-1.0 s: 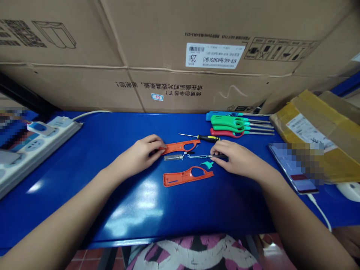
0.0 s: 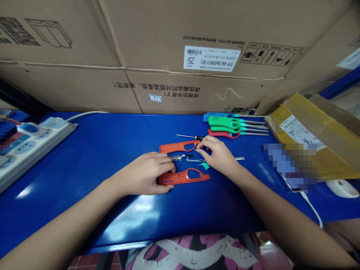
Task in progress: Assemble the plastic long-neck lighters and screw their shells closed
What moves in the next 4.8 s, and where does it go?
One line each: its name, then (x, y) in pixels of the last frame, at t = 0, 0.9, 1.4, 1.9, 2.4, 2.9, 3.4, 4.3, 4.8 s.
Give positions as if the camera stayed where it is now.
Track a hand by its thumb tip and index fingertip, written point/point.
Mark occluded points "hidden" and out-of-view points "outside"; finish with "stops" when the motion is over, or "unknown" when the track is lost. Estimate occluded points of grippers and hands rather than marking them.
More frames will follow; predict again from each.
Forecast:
teal plastic trigger: (204, 165) (205, 163) (206, 162) (207, 158) (211, 164) (213, 154) (219, 141) (215, 164) (213, 165)
metal lighter neck with wires: (222, 159) (222, 159) (215, 158) (216, 156) (218, 160) (226, 158) (234, 164) (228, 169) (221, 170)
left hand: (171, 185)/(172, 177) (167, 178)/(172, 171) (166, 177)/(171, 170) (169, 179)/(172, 171) (176, 180)/(177, 170) (189, 163)/(194, 161) (203, 159)/(202, 160) (187, 181)/(192, 165) (186, 176)/(191, 164)
right hand: (200, 149)/(199, 152) (209, 166)/(202, 161) (209, 166)/(205, 162) (210, 163)/(206, 160) (218, 168)/(209, 163) (211, 156)/(212, 154) (220, 146)/(219, 148) (210, 171)/(214, 174) (208, 173)/(212, 174)

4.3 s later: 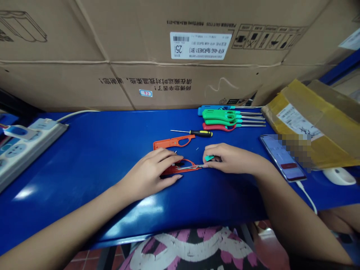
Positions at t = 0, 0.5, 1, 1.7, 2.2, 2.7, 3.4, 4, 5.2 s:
teal plastic trigger: (209, 158) (207, 159) (208, 161) (203, 154) (189, 158) (187, 153) (187, 161) (188, 156) (187, 158)
metal lighter neck with wires: (215, 164) (212, 165) (212, 165) (211, 164) (213, 163) (205, 167) stops
left hand: (180, 176)/(185, 160) (179, 172)/(185, 159) (179, 171)/(185, 161) (180, 171)/(182, 158) (174, 167)/(178, 165) (176, 168)/(177, 167) (175, 165)/(178, 163) stops
right hand: (204, 165)/(208, 168) (202, 168)/(206, 168) (206, 164)/(207, 169) (199, 161)/(193, 153) (189, 160)/(185, 159) (188, 156)/(185, 153) (187, 159)/(187, 158) (189, 154)/(186, 154) (187, 160)/(186, 154)

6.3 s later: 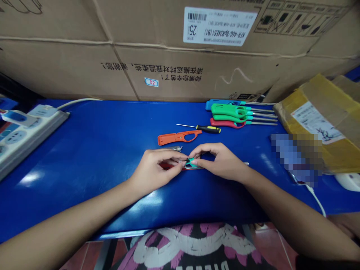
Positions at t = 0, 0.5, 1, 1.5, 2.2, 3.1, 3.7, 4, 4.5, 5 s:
metal lighter neck with wires: (226, 164) (227, 164) (226, 164) (226, 167) (226, 164) (225, 161) (223, 161) (218, 162) (218, 164) (221, 164)
left hand: (185, 164)/(188, 160) (184, 163)/(187, 161) (181, 171)/(189, 156) (184, 171)/(190, 160) (182, 170)/(188, 157) (182, 169)/(188, 158) (182, 167)/(189, 154) (179, 167)/(187, 154) (184, 166)/(192, 158) (186, 167)/(190, 159)
right hand: (193, 161)/(190, 160) (192, 159)/(191, 157) (190, 159)/(188, 158) (190, 160)/(188, 160) (189, 158)/(189, 161) (190, 163)/(187, 158) (188, 161)/(188, 157) (196, 163)/(196, 157) (195, 167)/(194, 164) (192, 169)/(192, 166)

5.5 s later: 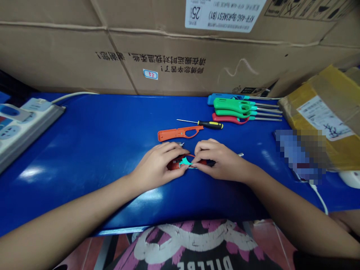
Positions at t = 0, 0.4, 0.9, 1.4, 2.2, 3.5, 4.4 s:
teal plastic trigger: (185, 162) (185, 162) (183, 162) (185, 163) (180, 157) (182, 160) (194, 157)
right hand: (194, 164)/(195, 168) (193, 165)/(194, 168) (191, 168)/(193, 160) (194, 165)/(191, 162) (207, 156)/(204, 158) (198, 158)/(202, 162) (207, 154)/(206, 155)

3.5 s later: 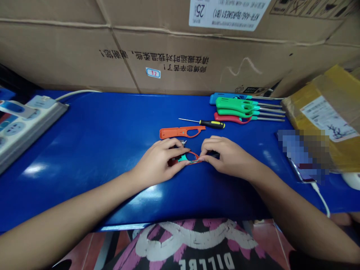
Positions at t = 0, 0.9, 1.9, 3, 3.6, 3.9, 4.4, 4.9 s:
orange lighter shell half (base): (180, 158) (186, 157) stops
teal plastic trigger: (183, 158) (195, 156) (202, 157) stops
metal lighter neck with wires: (217, 156) (224, 156) (234, 154) stops
clear lighter fuel tank: (181, 143) (181, 143) (177, 142) (179, 157) stops
left hand: (189, 162)/(193, 151) (183, 163)/(186, 153) (176, 146)/(177, 142) (176, 160)/(180, 158) (179, 161)/(182, 160) stops
right hand: (200, 157)/(204, 161) (208, 154)/(207, 154) (195, 158)/(194, 161) (194, 160)/(194, 160) (196, 157)/(195, 160) stops

